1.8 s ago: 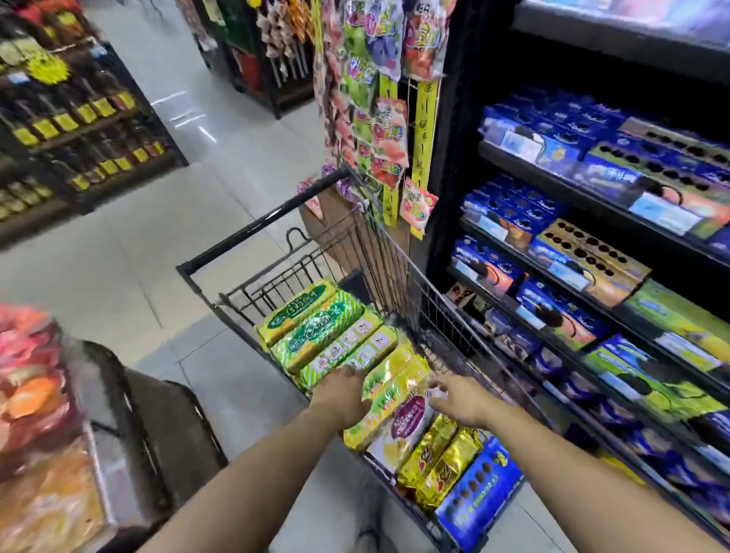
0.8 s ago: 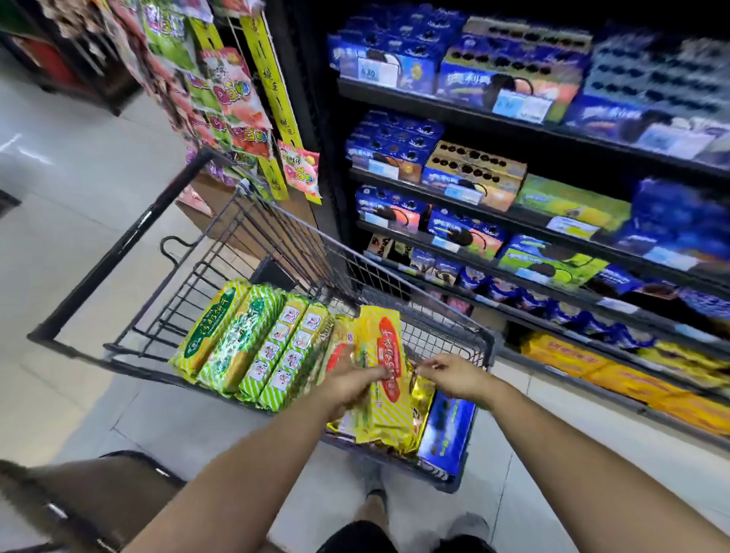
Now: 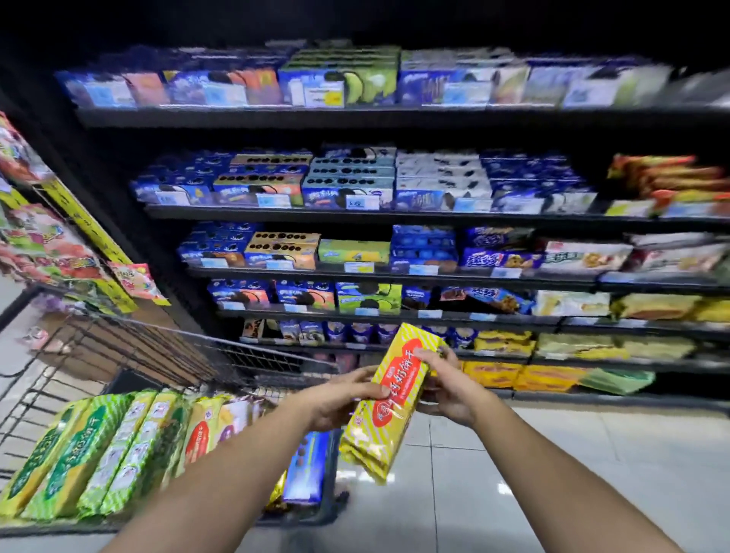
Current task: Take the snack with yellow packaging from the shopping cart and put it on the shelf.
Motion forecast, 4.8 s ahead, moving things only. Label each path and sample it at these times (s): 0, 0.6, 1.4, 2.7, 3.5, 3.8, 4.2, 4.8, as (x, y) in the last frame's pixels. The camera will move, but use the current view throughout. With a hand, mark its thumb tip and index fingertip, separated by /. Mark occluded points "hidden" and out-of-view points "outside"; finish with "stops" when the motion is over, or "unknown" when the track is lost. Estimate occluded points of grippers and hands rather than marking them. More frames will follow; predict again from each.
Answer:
yellow biscuit packs with red label: (391, 399) (555, 352) outside outside outside outside outside outside
left hand: (392, 398)/(393, 382) (538, 347)/(522, 360) outside outside outside outside outside outside
right hand: (407, 353)/(430, 347) (641, 349)/(667, 377) outside outside outside outside outside outside

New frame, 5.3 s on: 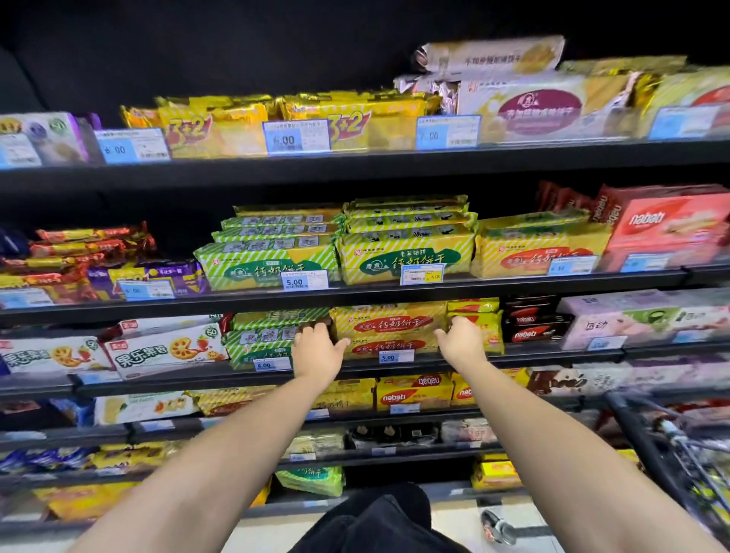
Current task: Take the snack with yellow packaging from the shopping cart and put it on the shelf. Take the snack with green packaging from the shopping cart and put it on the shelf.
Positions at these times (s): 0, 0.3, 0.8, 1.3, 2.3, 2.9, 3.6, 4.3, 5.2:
left hand: (347, 340)/(323, 336) (354, 366)/(340, 352) (233, 476)/(218, 451) outside unknown
right hand: (437, 330)/(449, 331) (439, 352)/(449, 345) (330, 424)/(340, 399) outside outside outside outside outside outside

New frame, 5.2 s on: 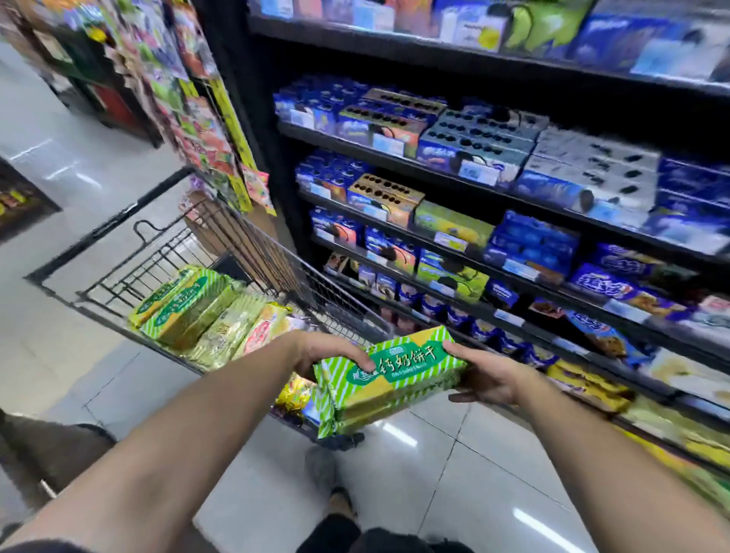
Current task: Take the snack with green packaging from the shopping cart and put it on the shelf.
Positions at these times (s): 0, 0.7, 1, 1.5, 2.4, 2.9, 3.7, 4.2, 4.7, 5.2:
green striped biscuit packs: (390, 377) outside outside outside outside outside outside outside outside outside
left hand: (370, 376)/(374, 385) (685, 407)/(664, 443) outside outside outside outside outside outside outside outside
right hand: (441, 347)/(435, 360) outside outside outside outside outside outside outside outside outside

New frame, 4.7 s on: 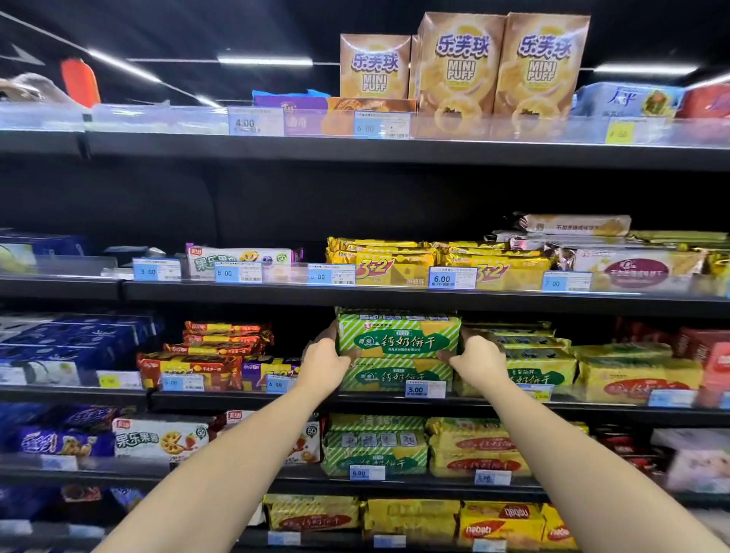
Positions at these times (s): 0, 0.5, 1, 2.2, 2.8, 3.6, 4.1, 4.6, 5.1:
left hand: (357, 349)/(332, 327) (341, 406)/(330, 390) outside/(196, 533) unknown
right hand: (438, 350)/(461, 351) (448, 387)/(457, 378) (321, 522)/(338, 497) outside outside outside outside outside outside

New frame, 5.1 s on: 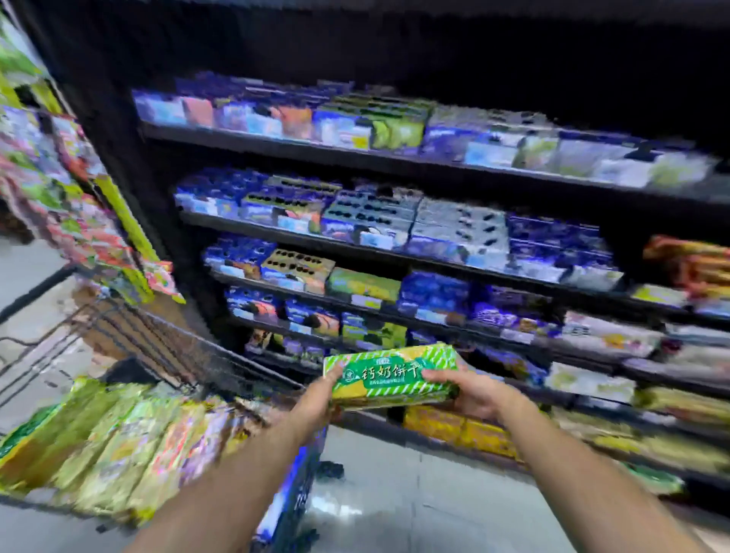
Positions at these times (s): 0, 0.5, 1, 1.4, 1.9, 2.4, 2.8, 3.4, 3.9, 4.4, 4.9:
green striped biscuit packs: (390, 376) outside outside outside outside outside outside outside outside stops
left hand: (344, 370)/(353, 387) (684, 396)/(661, 415) outside outside outside outside outside outside outside outside outside
right hand: (422, 386)/(420, 370) outside outside outside outside outside outside outside outside outside outside

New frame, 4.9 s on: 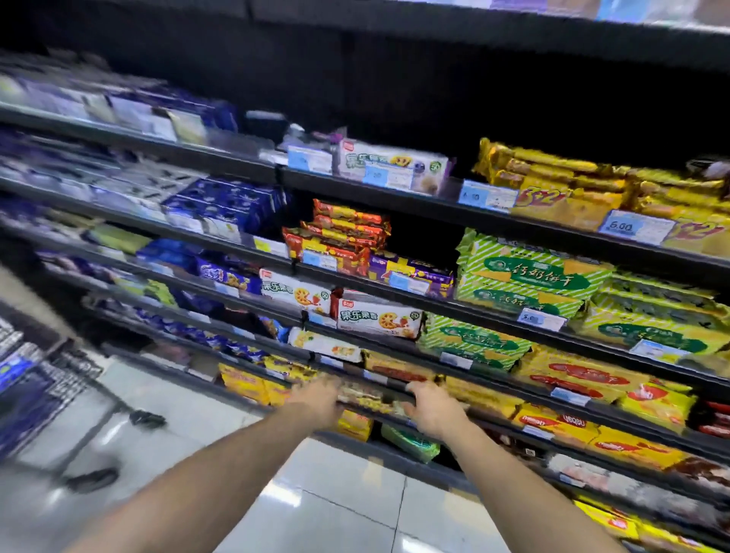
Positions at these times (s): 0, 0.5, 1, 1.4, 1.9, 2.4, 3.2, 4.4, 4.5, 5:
yellow-green biscuit packs with green label: hidden outside outside outside outside outside outside (83, 297) (109, 310) (272, 406)
left hand: (341, 403)/(333, 388) (20, 431)/(21, 422) outside outside outside outside outside (21, 262)/(42, 286) (57, 284)/(77, 295) (222, 371)/(229, 361)
right hand: (403, 401)/(407, 388) (101, 403)/(115, 392) outside outside outside outside outside (51, 283)/(106, 305) (64, 306)/(119, 322) (249, 477)/(242, 478)

